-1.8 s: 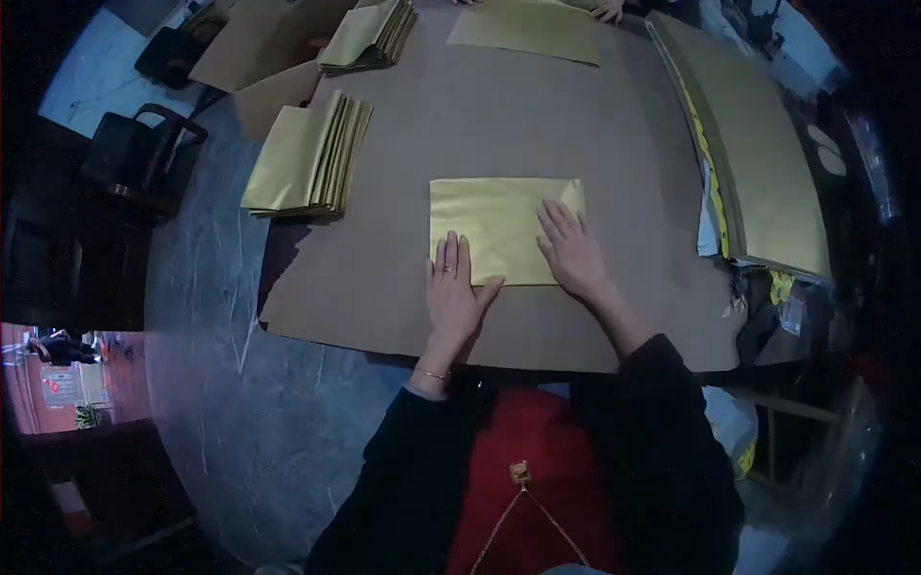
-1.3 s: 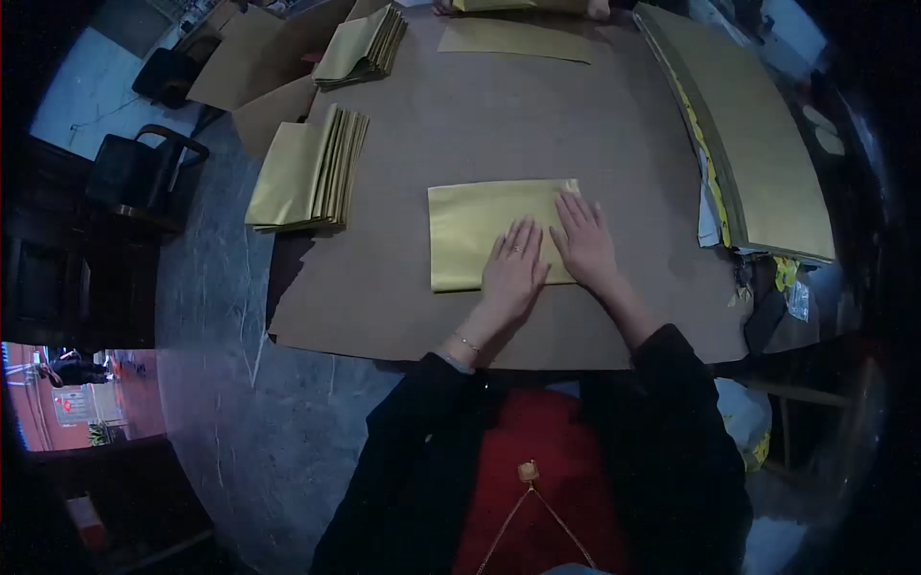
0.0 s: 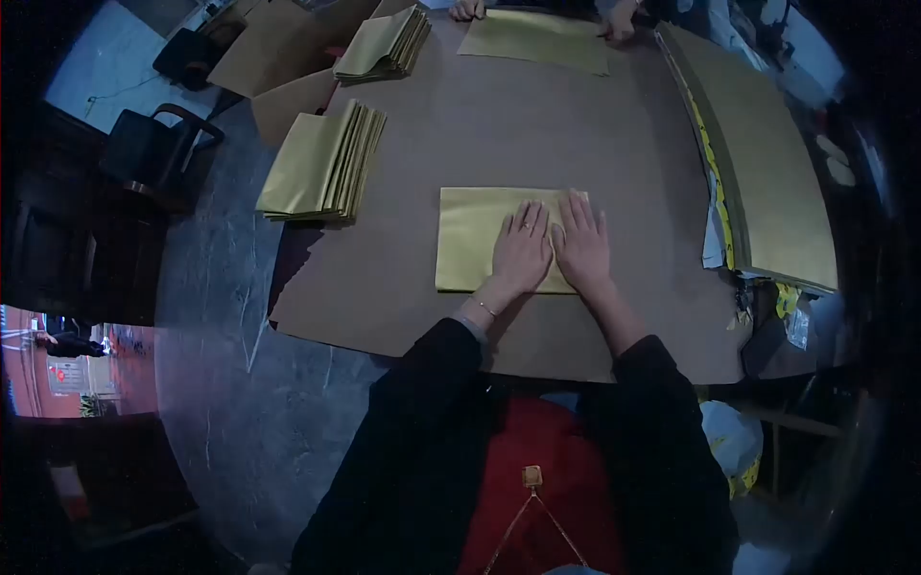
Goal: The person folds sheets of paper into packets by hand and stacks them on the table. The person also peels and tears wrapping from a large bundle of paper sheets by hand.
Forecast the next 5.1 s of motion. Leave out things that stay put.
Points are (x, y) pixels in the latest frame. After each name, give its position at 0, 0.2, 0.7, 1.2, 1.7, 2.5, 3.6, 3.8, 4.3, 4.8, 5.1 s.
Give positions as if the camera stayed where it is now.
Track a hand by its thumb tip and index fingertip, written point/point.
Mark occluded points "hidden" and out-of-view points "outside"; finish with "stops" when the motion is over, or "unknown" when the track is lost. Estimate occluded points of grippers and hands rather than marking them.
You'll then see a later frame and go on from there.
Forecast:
folded gold paper packet: (514, 240) (514, 240) (515, 240) (516, 240) (512, 240) (506, 224) (277, 136) (310, 162) (305, 161) (320, 151) (320, 151)
left hand: (547, 239)/(543, 206) (551, 229)/(547, 199) (491, 218)/(475, 188) (456, 215)/(426, 189) (484, 269)/(463, 235) (475, 306)/(424, 284) (232, 186)/(243, 183) (273, 195)/(277, 197) (300, 201)/(287, 205) (534, 223)/(535, 200) (689, 226)/(695, 203)
right hand: (557, 228)/(566, 201) (558, 227)/(566, 199) (561, 228)/(568, 199) (560, 227)/(568, 199) (560, 227)/(568, 198) (551, 264)/(525, 244) (544, 321)/(538, 306) (544, 321)/(534, 306) (540, 319)/(537, 298) (760, 279)/(773, 260) (758, 271)/(763, 251)

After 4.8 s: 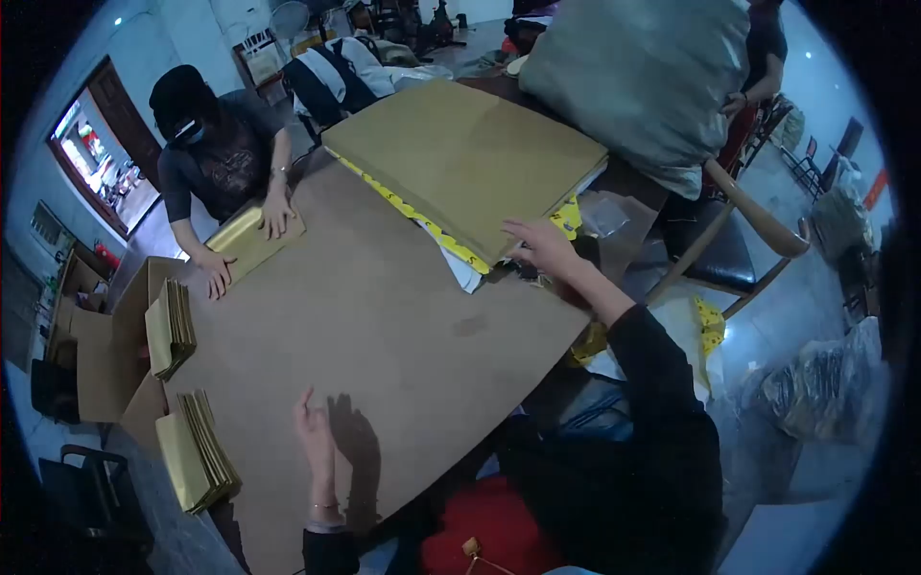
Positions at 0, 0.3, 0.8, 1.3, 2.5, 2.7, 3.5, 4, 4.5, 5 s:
left hand: (317, 404)/(308, 387) (408, 299)/(400, 278) (482, 254)/(483, 221) (485, 246)/(487, 220) (485, 227)/(479, 219) (485, 226)/(476, 219) (483, 215)/(474, 221) (484, 214)/(475, 221) (482, 216)/(476, 220) (478, 209)/(471, 214)
right hand: (511, 251)/(507, 227) (512, 243)/(501, 227) (512, 241)/(500, 230) (509, 227)/(508, 223) (511, 210)/(515, 209) (511, 212)/(514, 210) (511, 242)/(506, 230) (510, 234)/(507, 229) (507, 226)/(509, 222) (503, 215)/(509, 212)

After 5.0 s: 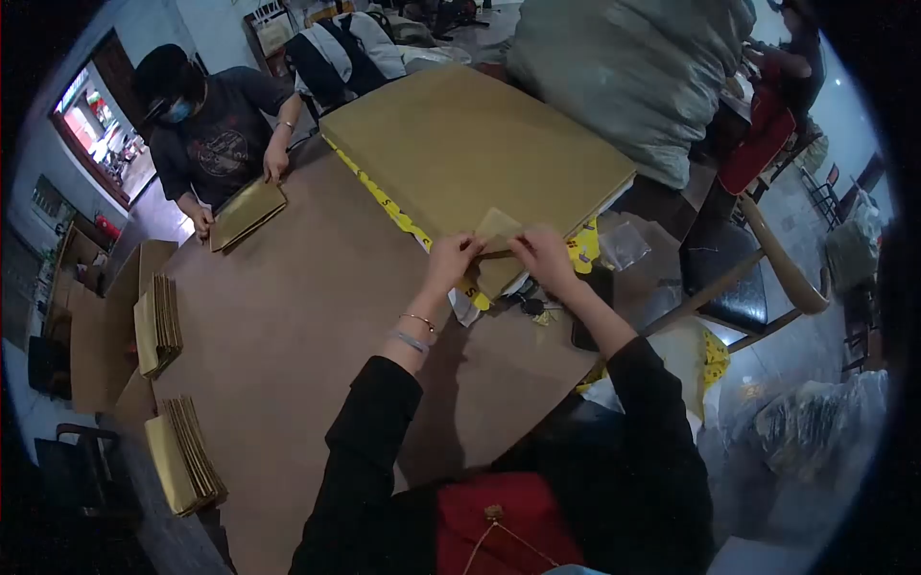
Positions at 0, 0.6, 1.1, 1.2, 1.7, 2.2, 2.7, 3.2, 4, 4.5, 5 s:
large gold paper sheet: (473, 152) (473, 152) (501, 152) (500, 151) (493, 142) (474, 145) (438, 254) (385, 348) (233, 527) (344, 416) (340, 409)
left hand: (483, 236)/(475, 239) (492, 253)/(486, 254) (488, 246)/(469, 214) (484, 248)/(479, 217) (469, 210)/(454, 220) (440, 222)/(447, 208) (359, 389)/(373, 377) (321, 483)/(314, 474) (116, 547)/(130, 539) (254, 499)/(256, 487) (249, 458)/(246, 447)
right hand: (511, 245)/(519, 240) (511, 237)/(515, 231) (513, 243)/(516, 220) (514, 244)/(515, 221) (507, 278)/(509, 253) (503, 282)/(503, 257) (553, 286)/(597, 252) (537, 358)/(532, 337) (436, 254)/(397, 223) (392, 217)/(393, 227) (477, 379)/(469, 331)

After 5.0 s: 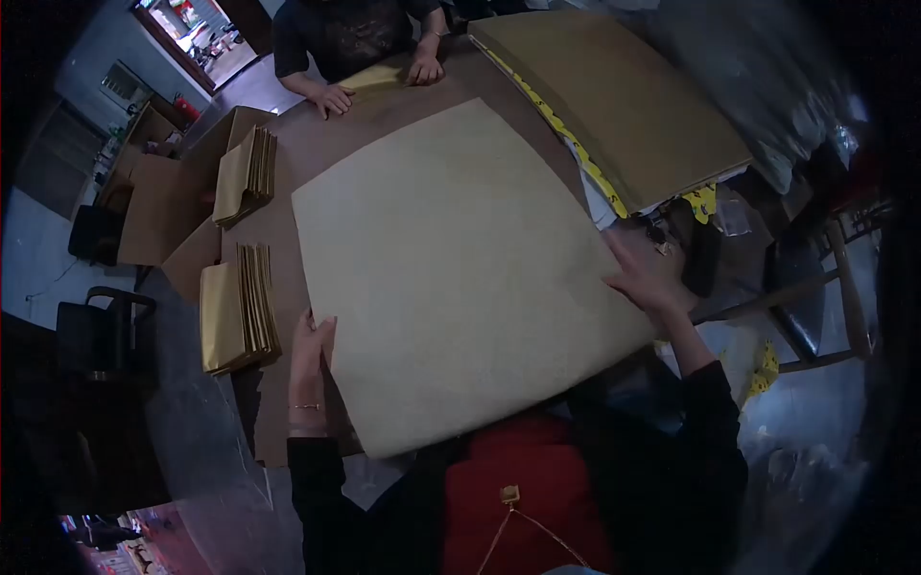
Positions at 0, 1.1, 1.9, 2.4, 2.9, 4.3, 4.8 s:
large gold paper sheet: (460, 273) (431, 284) (457, 294) (458, 301) (447, 299) (463, 297) (461, 299)
left hand: (329, 312)/(325, 302) (337, 374)/(345, 368) (355, 390)/(353, 385) (357, 395)/(350, 407) stops
right hand: (602, 279)/(605, 232) (638, 233)/(627, 235) (597, 263)/(609, 265) (592, 262)/(605, 264) (589, 257)/(604, 259) (588, 252)/(605, 260) (585, 250)/(604, 257)

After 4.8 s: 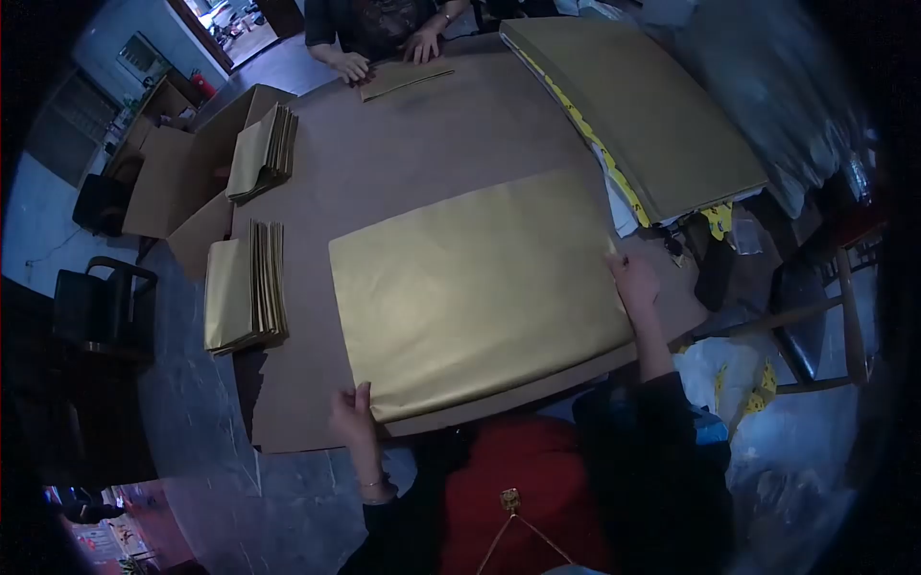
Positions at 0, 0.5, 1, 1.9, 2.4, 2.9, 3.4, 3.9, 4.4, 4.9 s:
left hand: (365, 384)/(353, 399) (365, 384)/(354, 397) (366, 385)/(355, 378) (369, 390)/(362, 385) (373, 394)/(367, 388) (379, 396)/(370, 387) (404, 393)/(402, 383) (436, 399)/(409, 371) (446, 404)/(407, 366) (456, 403)/(405, 365)
right hand: (606, 257)/(623, 265) (607, 257)/(625, 263) (611, 255)/(625, 259) (607, 257)/(620, 260) (606, 258)/(622, 259) (606, 256)/(622, 261) (609, 258)/(623, 262) (606, 258)/(622, 260) (610, 257)/(622, 254) (557, 290)/(561, 266)

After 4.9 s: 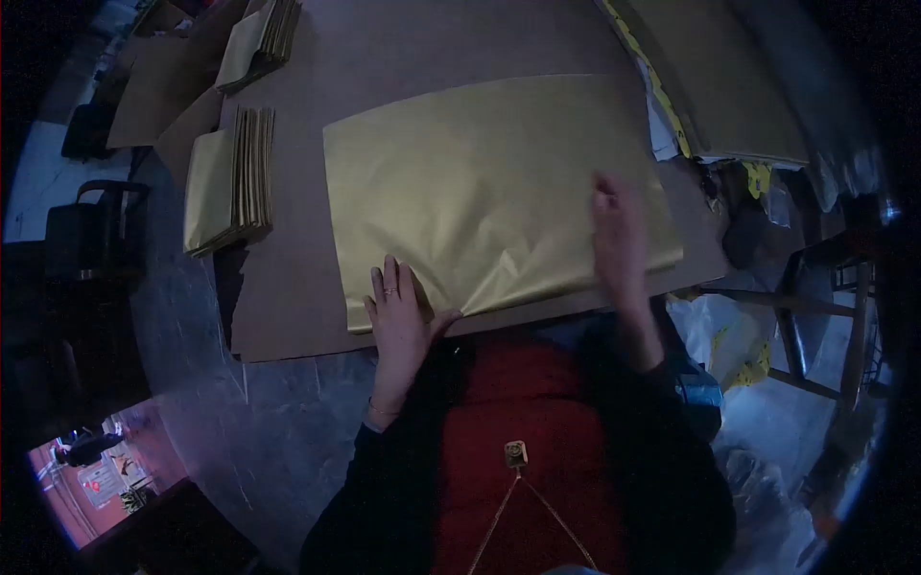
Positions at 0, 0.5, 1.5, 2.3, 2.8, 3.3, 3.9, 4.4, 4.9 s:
left hand: (455, 314)/(401, 265) (430, 308)/(402, 260) (436, 317)/(385, 271) (359, 331)/(302, 320) (377, 327)/(360, 303) (461, 341)/(465, 316) (456, 340)/(465, 314) (456, 342)/(465, 312) (455, 348)/(471, 317)
right hand: (592, 199)/(598, 173) (407, 277)/(412, 227) (668, 245)/(690, 229) (700, 254)/(704, 237) (668, 243)/(681, 216) (487, 353)/(474, 309) (661, 269)/(672, 242) (668, 248)/(675, 258) (674, 259)/(671, 266)

